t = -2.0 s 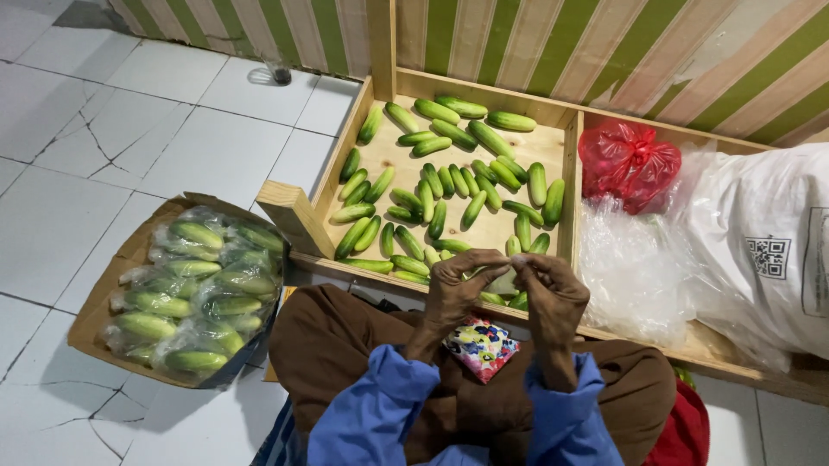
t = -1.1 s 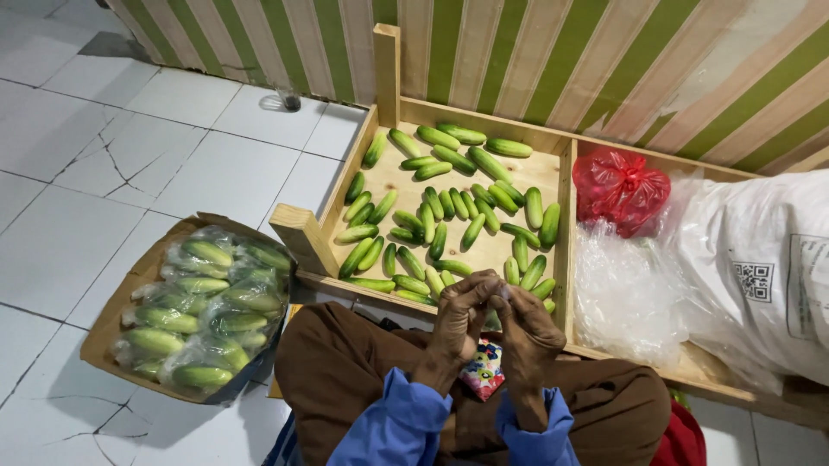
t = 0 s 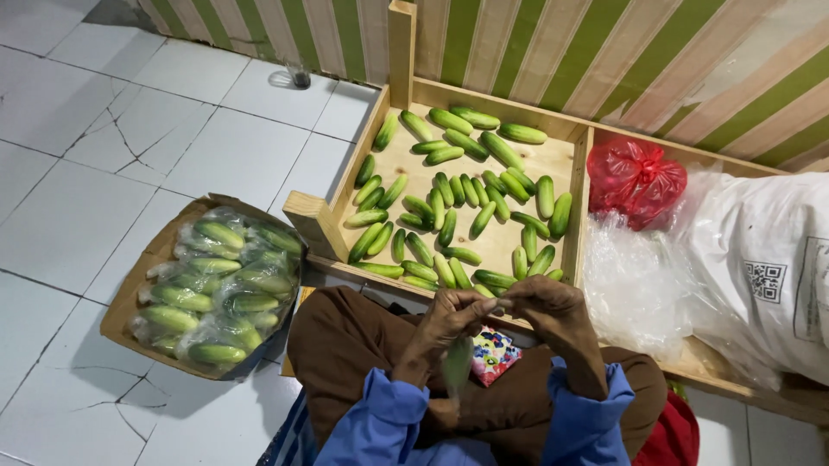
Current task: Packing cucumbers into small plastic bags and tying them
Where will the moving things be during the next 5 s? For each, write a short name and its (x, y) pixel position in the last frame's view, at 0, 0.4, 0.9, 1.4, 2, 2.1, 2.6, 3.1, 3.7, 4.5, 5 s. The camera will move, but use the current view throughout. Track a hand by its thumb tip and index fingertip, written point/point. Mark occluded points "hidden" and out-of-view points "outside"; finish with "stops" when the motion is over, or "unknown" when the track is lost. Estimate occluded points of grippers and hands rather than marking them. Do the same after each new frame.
cucumber in a clear plastic bag: (457, 359) (470, 359) (464, 360) (476, 360) (473, 325) (480, 292) (464, 292) (455, 286) (448, 280) (445, 275) (446, 287)
left hand: (494, 301)/(497, 307) (487, 294)/(488, 301) (493, 296)/(488, 297) (492, 296)/(489, 295) (492, 289)/(499, 279) (479, 278)/(486, 264) (464, 285)/(466, 301) (454, 308)/(453, 309) (447, 267)/(444, 258) (447, 263)/(443, 257) (445, 273)/(444, 263)
right hand: (503, 305)/(504, 293) (501, 311)/(501, 279) (497, 303)/(498, 288) (505, 297)/(506, 289) (507, 286)/(511, 280) (502, 276)/(506, 269) (488, 320)/(486, 309) (466, 324)/(467, 319) (457, 265)/(453, 264) (445, 274)/(446, 267) (443, 277)/(438, 275)

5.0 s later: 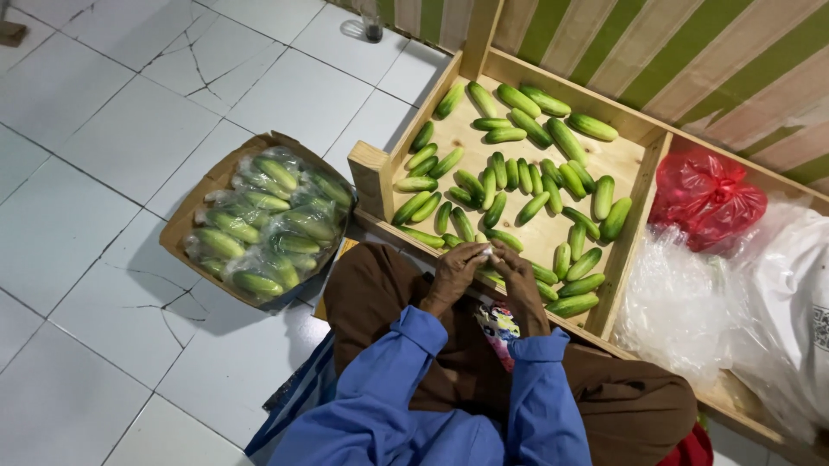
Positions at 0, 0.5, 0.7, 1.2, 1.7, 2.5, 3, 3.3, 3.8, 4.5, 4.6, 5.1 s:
cucumber in a clear plastic bag: (487, 268) (477, 264) (472, 266) (467, 260) (467, 264) (470, 260) (460, 255) (459, 263) (462, 255) (292, 250) (273, 257) (229, 244)
left hand: (488, 255)/(489, 244) (469, 250)/(473, 246) (467, 252)/(469, 251) (467, 262)/(465, 267) (454, 247)/(459, 255) (468, 258)/(466, 247) (457, 251)/(455, 247) (447, 254)/(450, 255) (450, 248)/(451, 254) (271, 246)/(280, 243) (250, 243)/(255, 242) (200, 237)/(207, 237)
right hand: (487, 257)/(483, 255) (477, 259)/(482, 249) (477, 257)/(484, 245) (473, 258)/(473, 256) (470, 252)/(471, 253) (467, 252)/(469, 255) (458, 267)/(461, 236) (456, 263)/(451, 246) (457, 260)/(458, 239) (314, 263)/(328, 237) (293, 267)/(306, 243) (270, 262)/(268, 256)

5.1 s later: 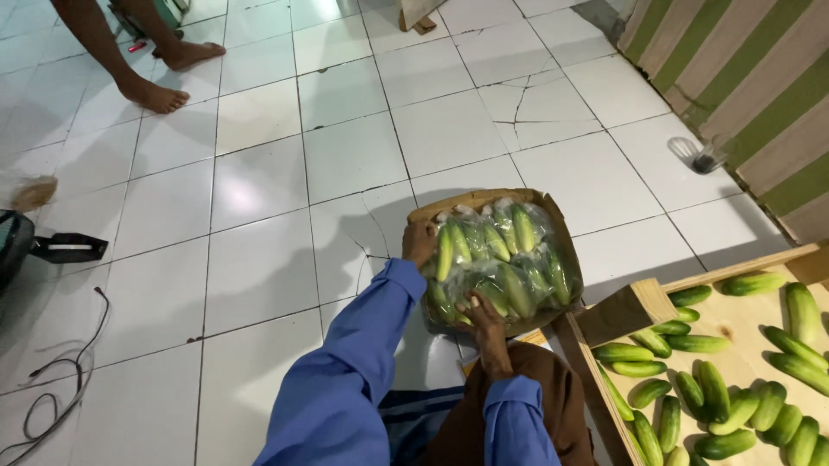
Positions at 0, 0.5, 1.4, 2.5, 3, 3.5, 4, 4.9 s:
cucumber in a clear plastic bag: (446, 250) (435, 244) (430, 243) (441, 247) (429, 242) stops
left hand: (432, 229)/(436, 232) (423, 224)/(417, 219) (421, 218)/(411, 213) (435, 230)/(413, 217) (506, 275)/(513, 267) (643, 427)/(653, 428) outside outside
right hand: (474, 298)/(472, 287) (474, 298)/(470, 292) (476, 298)/(470, 294) (489, 301)/(471, 295) (536, 324)/(509, 306) (628, 451)/(627, 426) outside outside

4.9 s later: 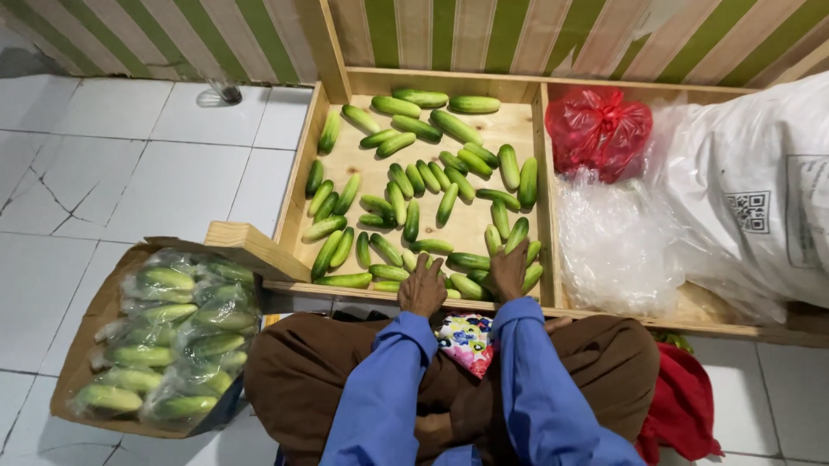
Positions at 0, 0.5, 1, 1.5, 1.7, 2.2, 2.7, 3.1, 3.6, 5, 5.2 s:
green cucumber: (517, 236) (501, 236) (470, 245) (429, 266) (429, 264) (412, 284) (452, 335) (446, 302) (451, 300) (428, 317) (416, 316)
colorful floral cloth: (466, 342) (466, 342) (466, 342) (466, 342) (470, 341) (464, 332) (446, 313) (448, 334) (448, 311) (466, 349) (466, 332)
left hand: (441, 278)/(444, 263) (439, 278)/(441, 264) (442, 265)/(437, 259) (442, 268)/(425, 269) (441, 269)/(418, 255) (407, 273)/(407, 266) (452, 306)/(453, 291) (430, 298)/(438, 288) (440, 324)/(440, 306) (404, 298)/(435, 300) (387, 300)/(421, 297)
right hand: (501, 253)/(525, 239) (499, 250)/(511, 240) (472, 264)/(477, 246) (446, 315)/(453, 294) (440, 358)/(452, 328) (485, 334)/(482, 318) (463, 322)/(461, 303) (452, 370)/(444, 344) (454, 351)/(462, 326) (483, 337)/(487, 333) (491, 339)/(494, 310)

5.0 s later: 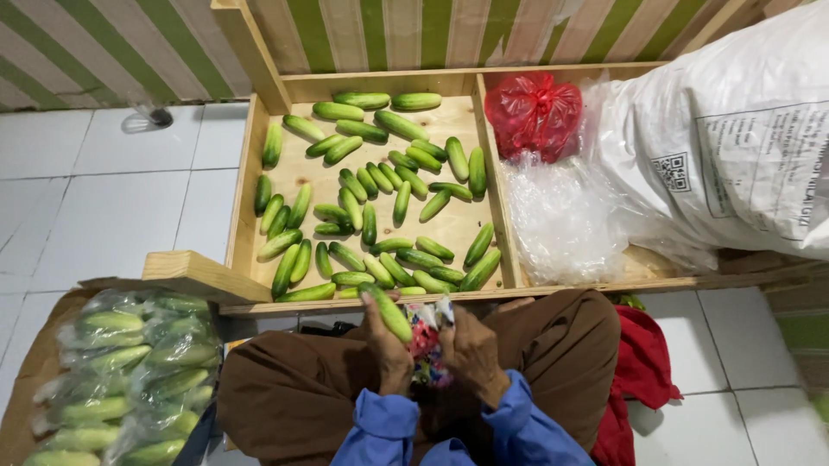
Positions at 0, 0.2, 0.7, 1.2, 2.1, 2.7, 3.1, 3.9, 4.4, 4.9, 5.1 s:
green cucumber: (390, 315) (378, 315) (400, 303) (507, 249) (527, 240) (455, 250) (431, 272) (400, 270) (447, 288) (434, 277) (438, 277)
colorful floral cloth: (429, 339) (425, 322) (438, 324) (431, 329) stops
small clear plastic bag: hidden hidden hidden (568, 239) (581, 222) (556, 239) (466, 252) (398, 236) (386, 253) (390, 254) (398, 261)
left hand: (363, 299)/(395, 296) (347, 304)/(381, 296) (389, 281)/(404, 285) (509, 223)/(516, 230) (531, 216)/(536, 229) (450, 231)/(465, 231) (438, 257)/(454, 241) (377, 253)/(393, 239) (375, 252)/(354, 241) (409, 267)/(361, 236) (418, 282)/(377, 242)
right hand: (447, 326)/(450, 321) (455, 326)/(453, 297) (451, 315)/(450, 313) (554, 254)/(553, 250) (585, 229)/(583, 227) (572, 227)/(575, 227) (503, 222)/(495, 221) (404, 291)/(408, 265) (431, 285)/(434, 273) (417, 271)/(426, 270) (419, 266)/(429, 270)

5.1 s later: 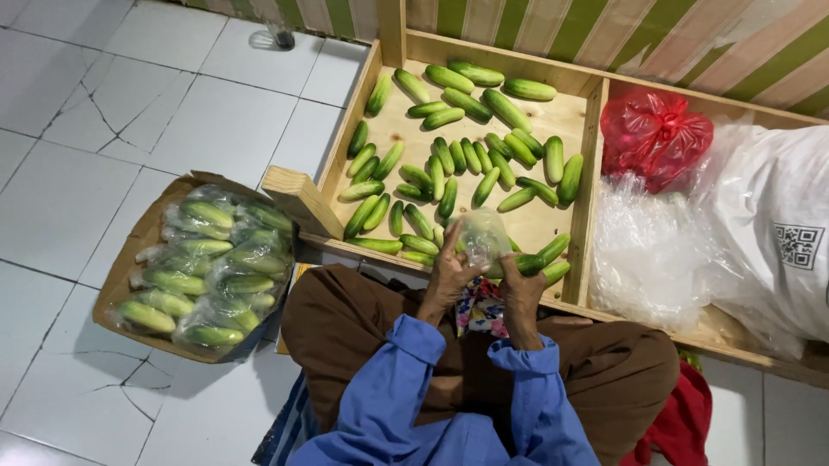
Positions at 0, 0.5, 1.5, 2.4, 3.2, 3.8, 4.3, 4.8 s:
green cucumber: (516, 267) (518, 266) (523, 272) (498, 285) (502, 277) (495, 266) (506, 255) (504, 256)
small clear plastic bag: (481, 239) (488, 233) (485, 233) (472, 242) (492, 248) (488, 254) (506, 252) (503, 256)
left hand: (494, 265)/(464, 215) (480, 258)/(475, 255) (464, 237)/(467, 235) (490, 270)/(489, 277) (506, 281)/(506, 278) (492, 272)/(492, 268) (488, 243)/(498, 236) (494, 240)/(500, 235)
right hand: (500, 251)/(508, 257) (500, 253)/(509, 253) (502, 260)/(511, 254) (488, 292)/(499, 271) (498, 294)/(509, 281) (508, 286)/(512, 300) (522, 258)/(528, 240) (530, 259)/(513, 250)

